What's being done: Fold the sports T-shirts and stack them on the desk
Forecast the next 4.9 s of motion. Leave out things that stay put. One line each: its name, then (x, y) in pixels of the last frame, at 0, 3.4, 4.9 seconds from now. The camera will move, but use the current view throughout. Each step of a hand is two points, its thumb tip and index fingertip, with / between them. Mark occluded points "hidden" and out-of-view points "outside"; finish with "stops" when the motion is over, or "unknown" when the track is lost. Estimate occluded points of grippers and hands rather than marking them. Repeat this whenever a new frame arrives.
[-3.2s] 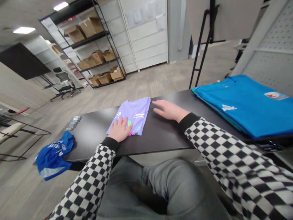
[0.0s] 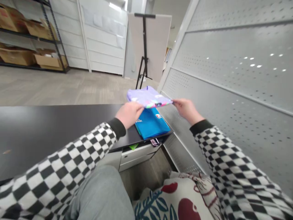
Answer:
lavender T-shirt with pink and green print: (149, 98) (144, 118) (144, 118)
left hand: (144, 109)/(143, 110) outside (71, 139)/(72, 147)
right hand: (173, 103)/(171, 102) outside outside

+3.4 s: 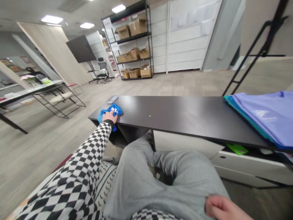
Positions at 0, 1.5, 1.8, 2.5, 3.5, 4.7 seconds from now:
blue gradient T-shirt with 2024 lettering: (111, 114) (179, 128) (177, 123) (174, 104) (166, 100) (171, 104)
left hand: (123, 114)/(118, 113) (180, 118)/(178, 125) (172, 104)/(174, 109) (154, 96)/(155, 97) (149, 92)/(148, 95) (168, 98)/(164, 101)
right hand: (208, 213)/(213, 219) (199, 194)/(203, 202) (179, 124)/(179, 118) (187, 105)/(184, 107) (197, 103)/(194, 106) (180, 104)/(175, 101)

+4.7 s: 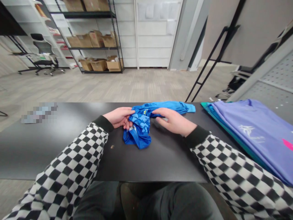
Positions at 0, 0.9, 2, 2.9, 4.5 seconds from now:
blue gradient T-shirt with 2024 lettering: (144, 120) (145, 119) (146, 118) (145, 130) (130, 140)
left hand: (138, 111)/(133, 115) (122, 113)/(127, 109) (141, 120)/(143, 114) (164, 162)/(166, 152) (75, 124)/(66, 116)
right hand: (157, 119)/(150, 114) (157, 115)/(164, 122) (156, 119)/(152, 116) (152, 122)/(148, 118) (150, 118)/(146, 110)

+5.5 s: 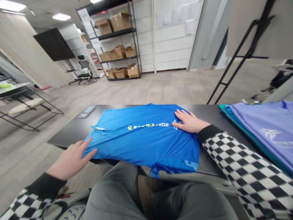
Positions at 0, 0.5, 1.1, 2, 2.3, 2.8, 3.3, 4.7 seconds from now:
blue gradient T-shirt with 2024 lettering: (143, 134) (145, 135) (142, 135) (138, 134) (138, 133) (139, 130) (133, 130) (129, 133)
left hand: (96, 150)/(93, 138) (116, 117)/(115, 115) (118, 113)/(114, 108) (121, 116)/(119, 110) (125, 116)/(123, 110) (129, 114)/(125, 107) (131, 189)/(135, 183) (145, 170)/(139, 167)
right hand: (172, 123)/(174, 112) (170, 125)/(173, 115) (168, 127)/(173, 115) (170, 125)/(173, 115) (170, 126)/(174, 115) (170, 125)/(173, 114) (174, 121)/(177, 112) (158, 175)/(161, 167)

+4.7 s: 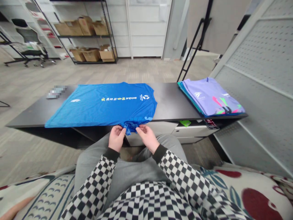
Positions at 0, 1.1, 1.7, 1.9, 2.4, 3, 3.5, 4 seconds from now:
blue gradient T-shirt with 2024 lettering: (110, 105) (109, 105) (111, 105) (111, 105) (112, 104) (106, 103) (111, 100) (112, 99)
left hand: (127, 128)/(122, 129) (124, 133)/(121, 133) (125, 143)/(124, 134) (105, 136)/(102, 128) (66, 129)/(65, 122) (52, 117)/(53, 116) (71, 103)/(66, 103) (73, 100)/(69, 96)
right hand: (136, 128)/(138, 126) (139, 134)/(142, 136) (145, 139)/(137, 135) (147, 135)/(140, 133) (147, 127)/(142, 127) (144, 110)/(140, 112) (144, 91)/(145, 94) (141, 89)/(144, 90)

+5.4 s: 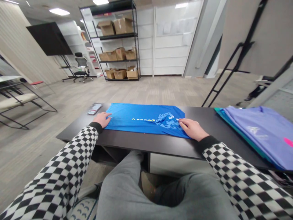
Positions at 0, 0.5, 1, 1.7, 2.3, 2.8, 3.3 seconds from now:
blue gradient T-shirt with 2024 lettering: (144, 119) (143, 119) (147, 131) (146, 129) (149, 129) (155, 131) (150, 134)
left hand: (112, 119)/(112, 116) (107, 123)/(108, 119) (106, 133)/(105, 133) (107, 129)/(106, 126) (117, 129)/(116, 122) (123, 124)/(122, 119) (118, 112)/(118, 111)
right hand: (180, 122)/(177, 122) (169, 120)/(170, 115) (183, 129)/(182, 123) (179, 120)/(179, 117) (182, 125)/(182, 118) (185, 120)/(187, 113) unknown

